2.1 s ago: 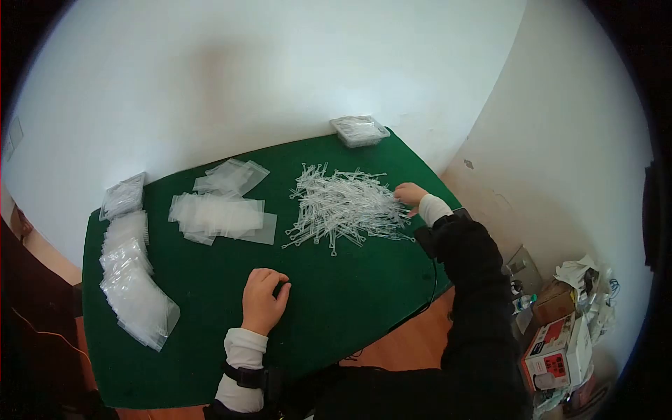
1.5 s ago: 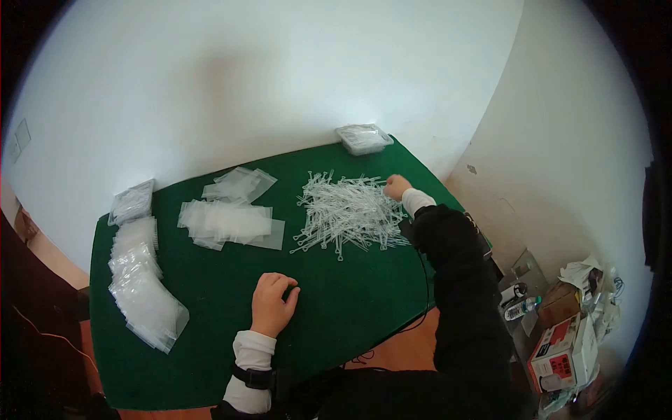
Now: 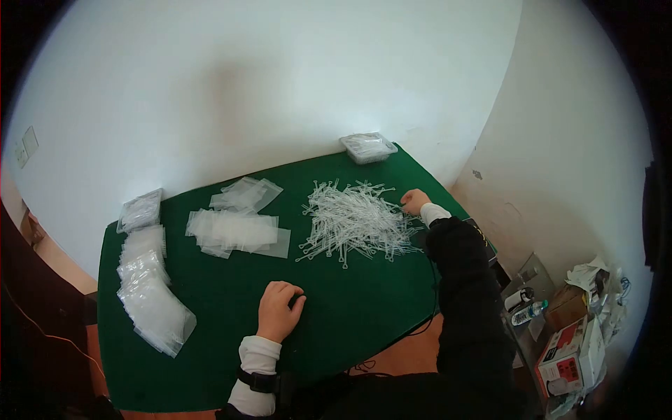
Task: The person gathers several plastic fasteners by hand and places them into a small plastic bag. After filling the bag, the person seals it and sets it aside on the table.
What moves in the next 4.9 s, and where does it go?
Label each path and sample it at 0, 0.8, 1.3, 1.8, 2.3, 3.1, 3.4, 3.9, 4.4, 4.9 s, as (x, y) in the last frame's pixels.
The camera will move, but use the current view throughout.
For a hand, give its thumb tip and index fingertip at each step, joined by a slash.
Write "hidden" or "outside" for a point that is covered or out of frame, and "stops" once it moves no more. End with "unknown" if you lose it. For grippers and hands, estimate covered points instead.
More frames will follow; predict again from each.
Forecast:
pile of clear plastic fasteners: (357, 220) (347, 222) (351, 225) (341, 225) (350, 229) (347, 229) (357, 227) (367, 227) (368, 228) (362, 233)
right hand: (404, 206)/(402, 204) (367, 194)/(356, 185) (381, 208)/(366, 207) (328, 194)/(310, 189) (365, 199)/(351, 198) (351, 228)/(339, 220) (383, 261)/(373, 262) (341, 260)/(328, 253) (323, 257)/(312, 251) (284, 274)/(278, 259)

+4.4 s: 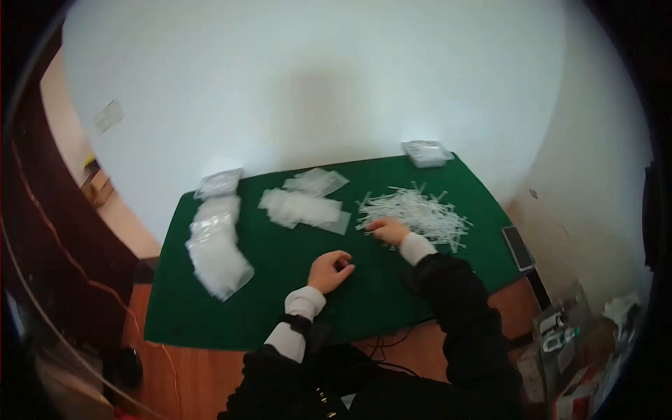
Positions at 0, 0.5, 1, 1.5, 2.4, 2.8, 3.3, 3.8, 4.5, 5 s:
small clear plastic bag: (332, 220) (330, 220) (295, 224) stops
small bunch of clear plastic fasteners: hidden hidden hidden hidden (361, 220) (357, 220) (322, 253) (323, 245) (313, 246) (313, 246)
left hand: (351, 267)/(347, 258) (339, 257)/(339, 254) (310, 240)/(309, 239) (309, 240)/(310, 240) (321, 246)/(320, 244) (323, 248)/(321, 244) (329, 255)/(335, 242) (322, 244)/(333, 244) (310, 240)/(321, 240) (310, 239)/(321, 242)
right hand: (374, 237)/(366, 232) (338, 248)/(336, 235) (312, 251)/(307, 238) (367, 226)/(365, 222) (361, 220)/(361, 220) (355, 217)/(356, 217) (324, 248)/(323, 248) (349, 232)/(344, 225) (349, 235)/(351, 232) (348, 234)/(348, 230)

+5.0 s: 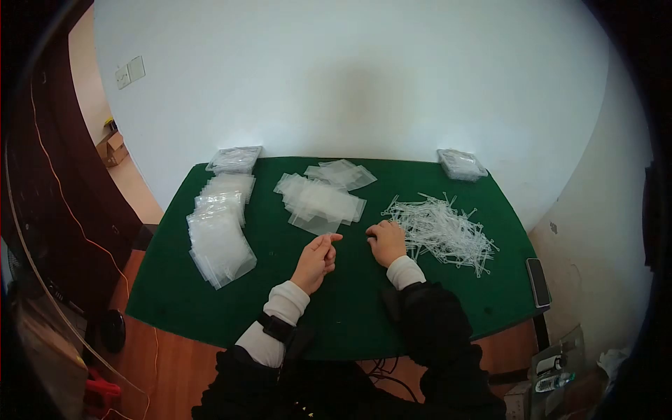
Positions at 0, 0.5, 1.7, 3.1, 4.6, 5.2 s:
small bunch of clear plastic fasteners: (330, 245) (332, 246) (330, 244) (344, 262) (317, 244) (321, 245)
left hand: (328, 237)/(340, 242) (328, 238)/(340, 241) (324, 236)/(334, 237) (344, 249)/(354, 254) (315, 233)/(323, 232) (321, 237)/(330, 240)
right hand: (370, 237)/(370, 233) (375, 233)/(374, 231) (360, 230)/(361, 230) (350, 242)/(347, 241) (392, 236)/(391, 237) (380, 232)/(381, 233)

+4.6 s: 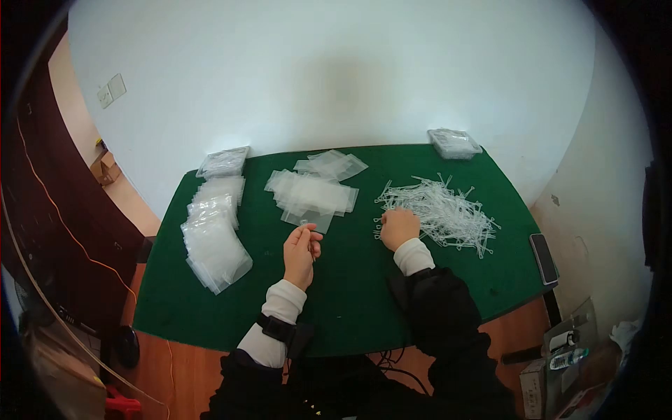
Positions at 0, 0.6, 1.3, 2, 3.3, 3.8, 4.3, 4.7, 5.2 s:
small bunch of clear plastic fasteners: (310, 239) (313, 240) (320, 243) (320, 237) (335, 241) (338, 241) (337, 242) (337, 242) (331, 248)
left hand: (306, 229)/(314, 226) (313, 231)/(322, 234) (320, 235)/(329, 235) (318, 231)/(328, 230) (333, 238)/(342, 240) (336, 240)/(347, 242) (336, 240)/(347, 240) (336, 240)/(348, 239) (331, 238)/(340, 240)
right hand: (387, 223)/(386, 224) (373, 221)/(375, 221) (365, 214)/(367, 210) (334, 251)/(336, 255) (343, 233)/(341, 233) (344, 232)/(344, 235) (344, 233)/(344, 235) (344, 234)/(345, 234) (353, 233)/(354, 232)

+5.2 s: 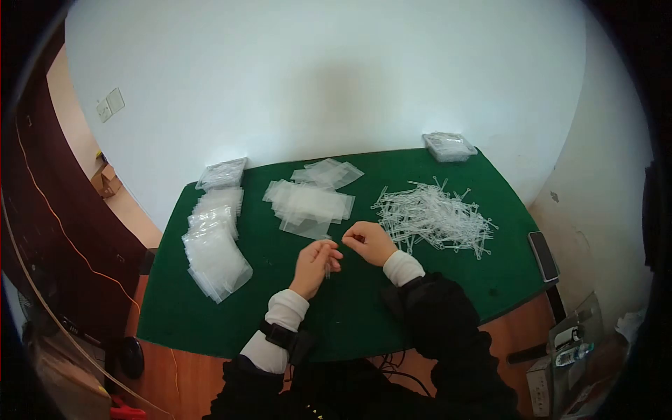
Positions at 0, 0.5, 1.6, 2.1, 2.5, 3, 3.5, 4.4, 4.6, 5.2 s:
left hand: (328, 245)/(337, 246) (314, 241)/(322, 244) (331, 246)/(339, 248) (333, 248)/(341, 250) (329, 245)/(338, 248) (338, 249)/(349, 250) (338, 250)/(348, 248) (325, 243)/(331, 240) (322, 242)/(329, 240) (329, 245)/(335, 244)
right hand: (350, 239)/(350, 238) (384, 235)/(384, 234) (376, 224)/(376, 222) (377, 217)/(371, 211) (352, 234)/(350, 229) (345, 242)/(342, 234) (343, 244)/(341, 242) (380, 230)/(381, 228) (375, 238)/(377, 236) (374, 237)/(375, 236)

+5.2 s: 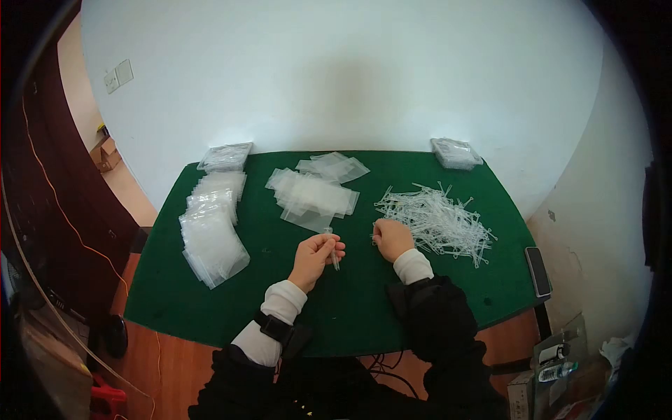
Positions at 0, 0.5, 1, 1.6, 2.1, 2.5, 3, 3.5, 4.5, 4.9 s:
small bunch of clear plastic fasteners: (333, 249) (336, 251) (342, 255) (345, 259) (344, 257) (344, 257) (343, 253) (318, 243) (327, 246) (341, 258)
left hand: (332, 239)/(338, 239) (335, 240)/(342, 242) (343, 246)/(350, 249) (347, 251)/(353, 252) (347, 253)/(352, 252) (347, 256)/(353, 253) (347, 250)/(352, 254) (320, 234)/(328, 240) (326, 237)/(335, 240) (342, 245)/(353, 249)
right hand: (376, 236)/(378, 234) (367, 226)/(365, 218) (353, 234)/(350, 231) (350, 239)/(346, 234) (349, 241)/(347, 236) (350, 243)/(346, 238) (350, 242)/(346, 235) (383, 237)/(383, 234) (364, 227)/(364, 221) (352, 236)/(352, 232)

